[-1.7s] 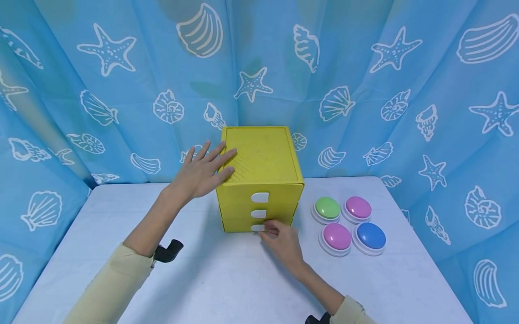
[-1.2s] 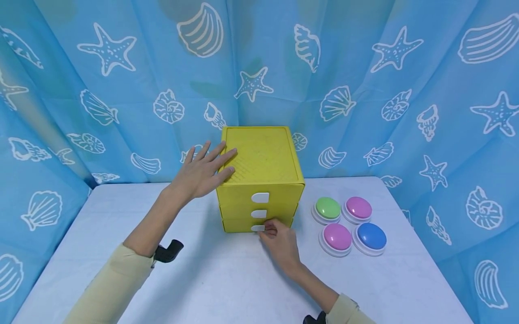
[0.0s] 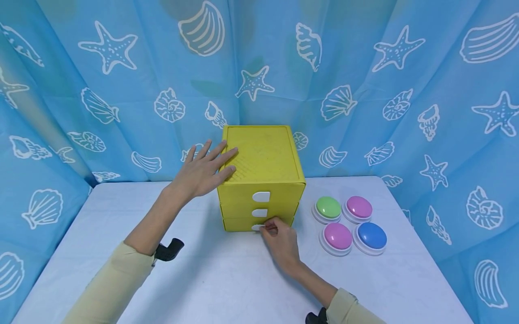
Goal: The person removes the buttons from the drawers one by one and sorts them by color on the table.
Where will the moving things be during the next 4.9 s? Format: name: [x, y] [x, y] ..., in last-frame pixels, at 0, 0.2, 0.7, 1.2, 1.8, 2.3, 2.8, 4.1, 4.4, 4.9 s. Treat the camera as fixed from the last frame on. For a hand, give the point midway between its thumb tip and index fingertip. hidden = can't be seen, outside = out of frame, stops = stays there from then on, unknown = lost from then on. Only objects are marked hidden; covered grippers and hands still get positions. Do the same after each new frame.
yellow drawer with white handle: [256, 225] [256, 225] [258, 230] [258, 235] [258, 241] [259, 246] [259, 249] stops
right hand: [265, 225] [265, 226] [265, 234] [266, 240] [267, 250] [268, 259] [268, 266] [268, 272] [264, 271] [253, 257]

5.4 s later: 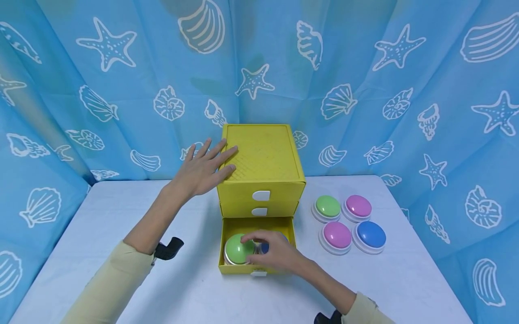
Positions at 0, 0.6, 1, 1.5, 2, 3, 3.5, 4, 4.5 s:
green button with white base: [240, 249] [240, 249] [241, 250] [241, 247] [243, 245] [267, 241] [292, 237] [313, 243] [333, 257]
right hand: [247, 248] [242, 245] [243, 244] [244, 246] [246, 244] [270, 236] [295, 232] [316, 239] [333, 249]

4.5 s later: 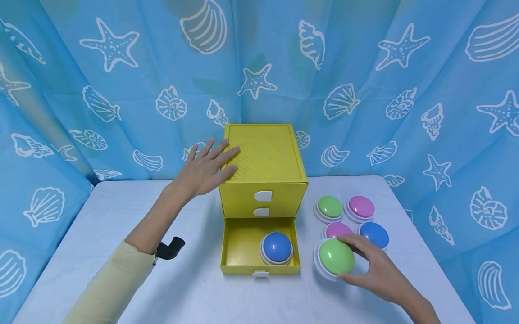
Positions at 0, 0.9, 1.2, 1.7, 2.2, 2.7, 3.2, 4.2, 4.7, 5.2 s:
green button with white base: [335, 258] [348, 272] stops
right hand: [335, 251] [347, 265] [347, 266] [348, 266] [348, 265] [347, 264] [335, 251] [288, 238] [280, 239] [277, 243]

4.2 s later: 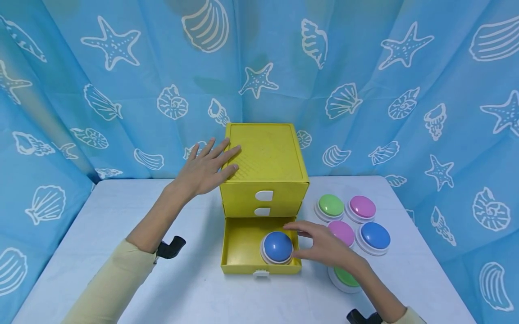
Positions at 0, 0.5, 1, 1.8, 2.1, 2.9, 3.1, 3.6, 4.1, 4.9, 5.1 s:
blue button with white base: [277, 248] [277, 248] [277, 247] [276, 248] [276, 245] [291, 237] [297, 238] [324, 236] [351, 245] [388, 258] [389, 260]
right hand: [289, 238] [281, 239] [278, 242] [277, 244] [277, 241] [292, 232] [298, 232] [323, 231] [350, 239] [384, 252] [385, 254]

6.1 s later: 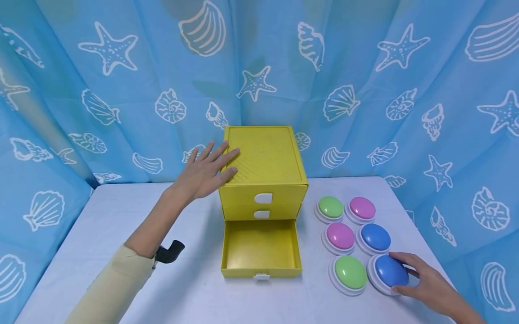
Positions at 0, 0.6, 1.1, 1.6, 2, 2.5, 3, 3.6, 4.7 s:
right hand: [386, 265] [386, 269] [384, 269] [381, 263] [377, 251] [356, 240] [331, 241] [297, 254] [270, 278]

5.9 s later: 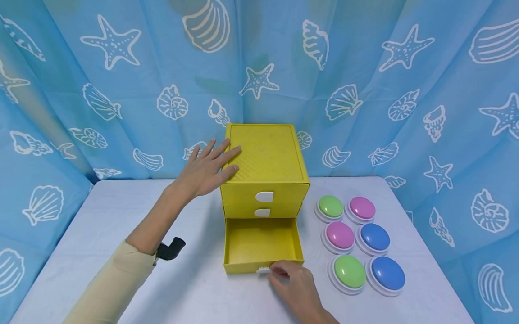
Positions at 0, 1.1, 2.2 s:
yellow drawer with white handle: [263, 248] [262, 242] [261, 232]
right hand: [273, 267] [271, 252] [269, 236]

